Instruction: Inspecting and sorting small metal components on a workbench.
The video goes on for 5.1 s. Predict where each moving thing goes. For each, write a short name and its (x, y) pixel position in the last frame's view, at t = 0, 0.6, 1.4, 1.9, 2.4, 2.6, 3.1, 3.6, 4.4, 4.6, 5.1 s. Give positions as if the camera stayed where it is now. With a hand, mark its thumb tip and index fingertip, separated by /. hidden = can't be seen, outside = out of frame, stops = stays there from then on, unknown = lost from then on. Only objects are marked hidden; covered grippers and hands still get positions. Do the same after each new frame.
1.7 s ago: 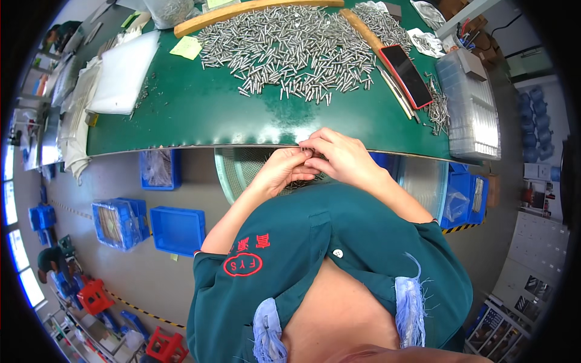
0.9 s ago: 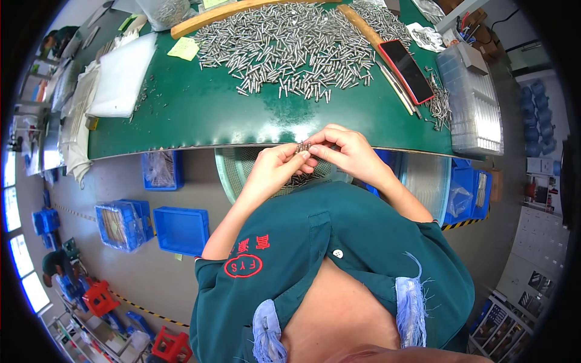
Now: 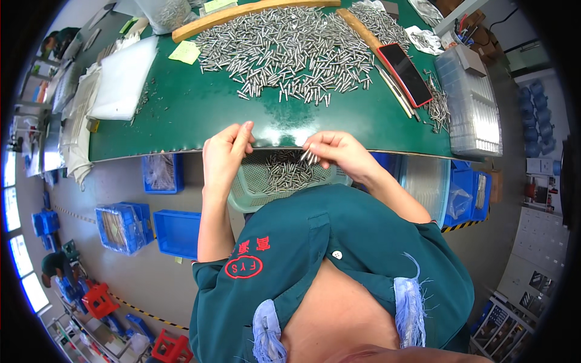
small bunch of metal pins: hidden hidden hidden hidden (321, 120) (326, 120) (317, 120) (316, 147) (312, 151) stops
left hand: (253, 124)/(253, 142) (288, 100)/(287, 93) (306, 104)/(311, 97) (307, 119)/(317, 110) (305, 125)/(314, 115) (298, 113)/(302, 104) (304, 128)/(305, 122) (311, 149)/(322, 153) (314, 153)/(319, 160) (315, 153)/(320, 160) (313, 162)/(314, 159)
right hand: (310, 146)/(302, 149) (321, 132)/(314, 118) (334, 109)/(334, 102) (341, 122)/(346, 117) (331, 123)/(335, 118) (327, 127)/(329, 116) (316, 128)/(318, 115) (317, 153)/(315, 142) (320, 163)/(313, 145) (319, 163)/(312, 146) (313, 141)/(308, 142)

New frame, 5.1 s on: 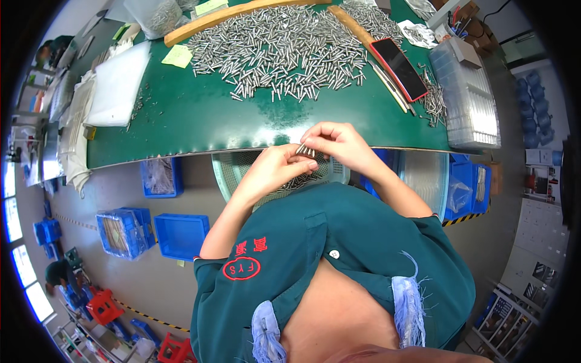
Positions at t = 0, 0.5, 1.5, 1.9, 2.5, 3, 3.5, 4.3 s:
small bunch of metal pins: hidden hidden (315, 103) (315, 109) (311, 122) (312, 123) (311, 141) (307, 153)
left hand: (309, 161)/(311, 158) (274, 129)/(277, 124) (309, 100)/(304, 88) (303, 114)/(305, 103) (289, 121)/(295, 116) (297, 133)/(300, 126) (301, 151)/(314, 152) (316, 154)/(322, 160)
right hand: (308, 139)/(303, 140) (312, 143)/(305, 147) (318, 115)/(326, 107) (314, 116)/(317, 102) (309, 130)/(312, 117) (312, 134)/(311, 117) (311, 147)/(310, 136) (320, 155)/(311, 133)

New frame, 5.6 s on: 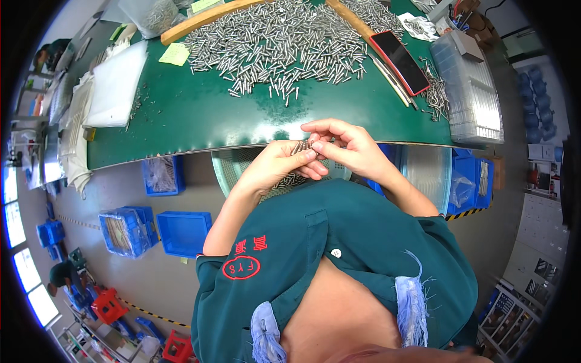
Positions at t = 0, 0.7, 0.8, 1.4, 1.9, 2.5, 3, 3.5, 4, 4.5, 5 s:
small bunch of metal pins: (302, 147) (302, 145) (302, 145) (300, 148) (316, 140) hidden hidden hidden hidden hidden hidden
single metal pin: hidden hidden hidden hidden hidden (265, 144) (295, 133) hidden hidden hidden hidden
left hand: (313, 150)/(322, 159) (306, 147)/(317, 159) (306, 147)/(316, 159) (310, 151)/(316, 159) (293, 151)/(303, 154) (279, 142)/(289, 156) (293, 151)/(296, 149) (252, 142)/(261, 140) (272, 104)/(272, 96) (275, 97)/(275, 94) (288, 113)/(286, 110)
right hand: (317, 146)/(304, 128) (313, 156)/(300, 130) (313, 156)/(301, 129) (311, 154)/(299, 130) (315, 129)/(305, 134) (304, 142)/(294, 139) (302, 126)/(303, 123) (395, 4)/(395, 0) (310, 101)/(300, 91) (317, 107)/(316, 102) (308, 112)/(306, 106)

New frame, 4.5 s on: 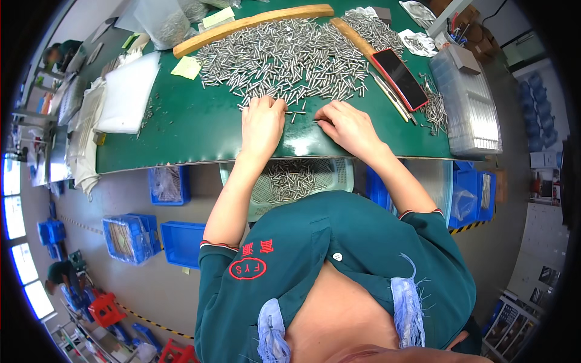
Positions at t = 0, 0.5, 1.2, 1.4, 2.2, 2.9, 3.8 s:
small bunch of metal pins: hidden (301, 123) (307, 135) (307, 135) (309, 135) (310, 140) (318, 143)
left hand: (282, 113)/(282, 110) (293, 130)/(292, 126) (295, 134)/(295, 128) (296, 133)/(297, 127) (304, 142)/(298, 135) (299, 152)/(299, 146) (313, 172)/(320, 173)
right hand: (321, 124)/(321, 118) (313, 129)/(311, 123) (316, 127)/(314, 117) (319, 120)/(314, 113) (319, 141)/(317, 135) (309, 147)/(310, 134) (317, 146)/(317, 138)

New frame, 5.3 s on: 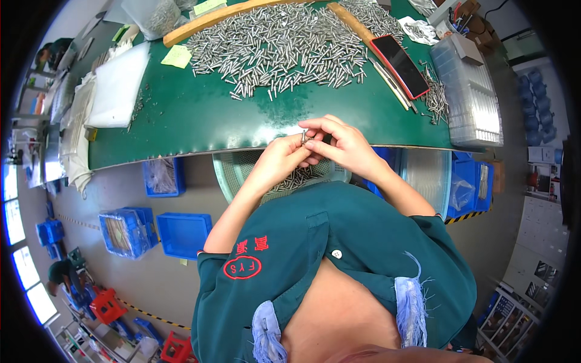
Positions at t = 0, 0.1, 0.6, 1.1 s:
right hand: (311, 144)/(302, 128) (310, 141)/(302, 129) (314, 136)/(306, 123) (319, 144)/(315, 133)

